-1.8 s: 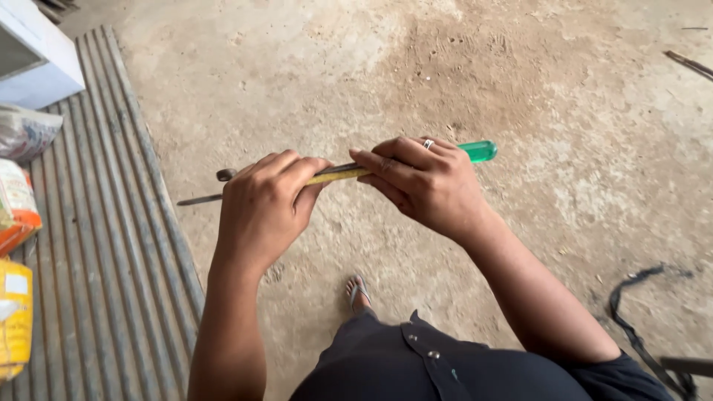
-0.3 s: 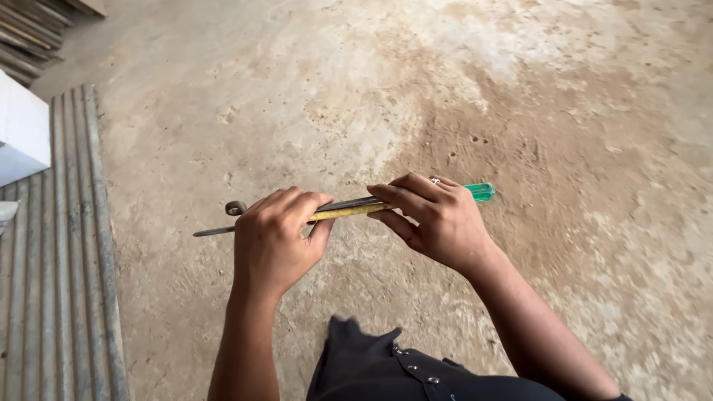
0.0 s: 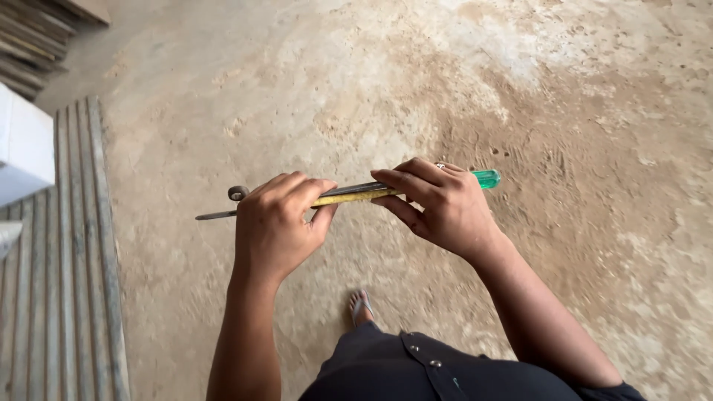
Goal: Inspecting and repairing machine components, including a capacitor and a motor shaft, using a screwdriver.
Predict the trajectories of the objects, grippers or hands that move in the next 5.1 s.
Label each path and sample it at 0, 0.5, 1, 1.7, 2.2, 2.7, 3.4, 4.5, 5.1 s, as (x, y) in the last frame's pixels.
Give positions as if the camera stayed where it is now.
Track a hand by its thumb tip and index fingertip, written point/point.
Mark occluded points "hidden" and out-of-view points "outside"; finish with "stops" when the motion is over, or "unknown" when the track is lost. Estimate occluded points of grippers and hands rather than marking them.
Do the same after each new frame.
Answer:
bundle of hand tools (green-handled screwdriver, ring spanner, yellow tool): (349, 194) (319, 60) outside outside outside outside outside outside outside
left hand: (331, 203)/(329, 189) (305, 72)/(304, 57) outside outside outside outside outside outside outside
right hand: (379, 201)/(378, 178) (338, 64)/(338, 44) outside outside outside outside outside outside outside

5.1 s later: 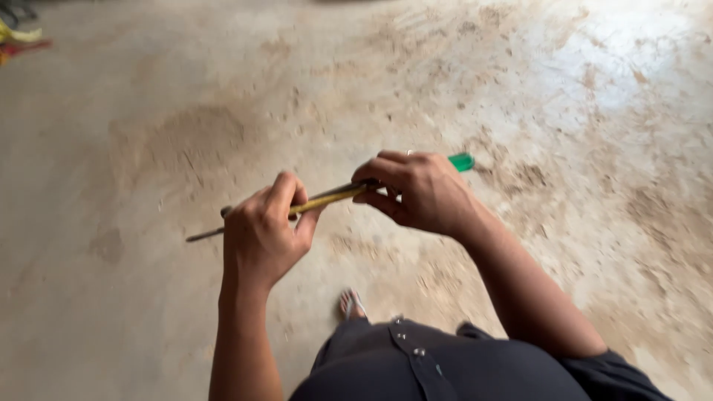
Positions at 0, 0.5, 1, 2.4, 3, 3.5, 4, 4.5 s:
bundle of hand tools (green-handled screwdriver, ring spanner, yellow tool): (331, 197) (291, 69) outside outside outside outside outside outside
left hand: (321, 202)/(295, 202) (280, 80)/(263, 65) outside outside outside outside outside outside
right hand: (357, 199)/(362, 182) (311, 73)/(315, 61) outside outside outside outside outside outside

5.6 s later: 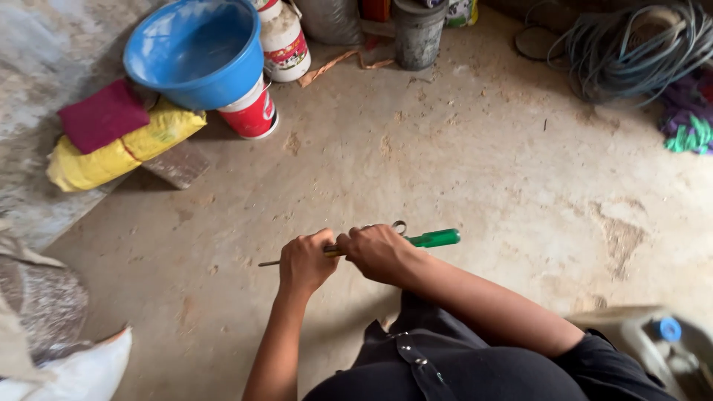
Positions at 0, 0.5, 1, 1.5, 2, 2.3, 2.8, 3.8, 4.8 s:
bundle of hand tools (green-handled screwdriver, ring spanner, yellow tool): (348, 248) (380, 98) (341, 10) outside outside outside outside outside outside
left hand: (336, 244)/(325, 252) (365, 123)/(354, 127) (333, 42)/(332, 36) outside outside outside outside outside outside
right hand: (357, 251)/(352, 246) (377, 126)/(380, 118) (344, 54)/(346, 45) outside outside outside outside outside outside

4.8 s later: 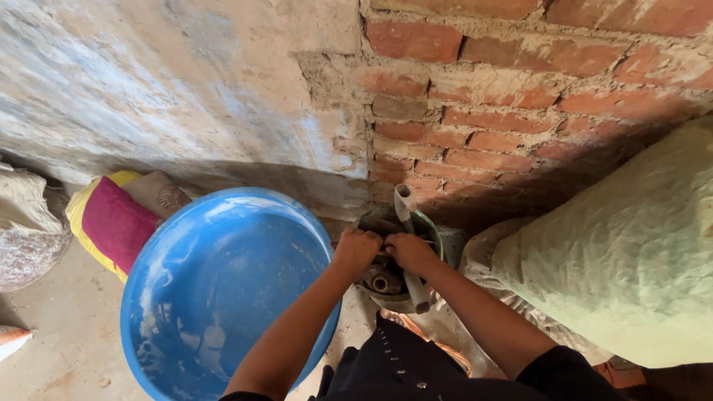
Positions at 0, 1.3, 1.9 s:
bundle of hand tools (green-handled screwdriver, ring spanner, yellow tool): (382, 244) hidden outside
left hand: (368, 248)/(374, 247) (294, 300)/(299, 296) outside
right hand: (388, 250)/(388, 247) (310, 296)/(313, 289) outside

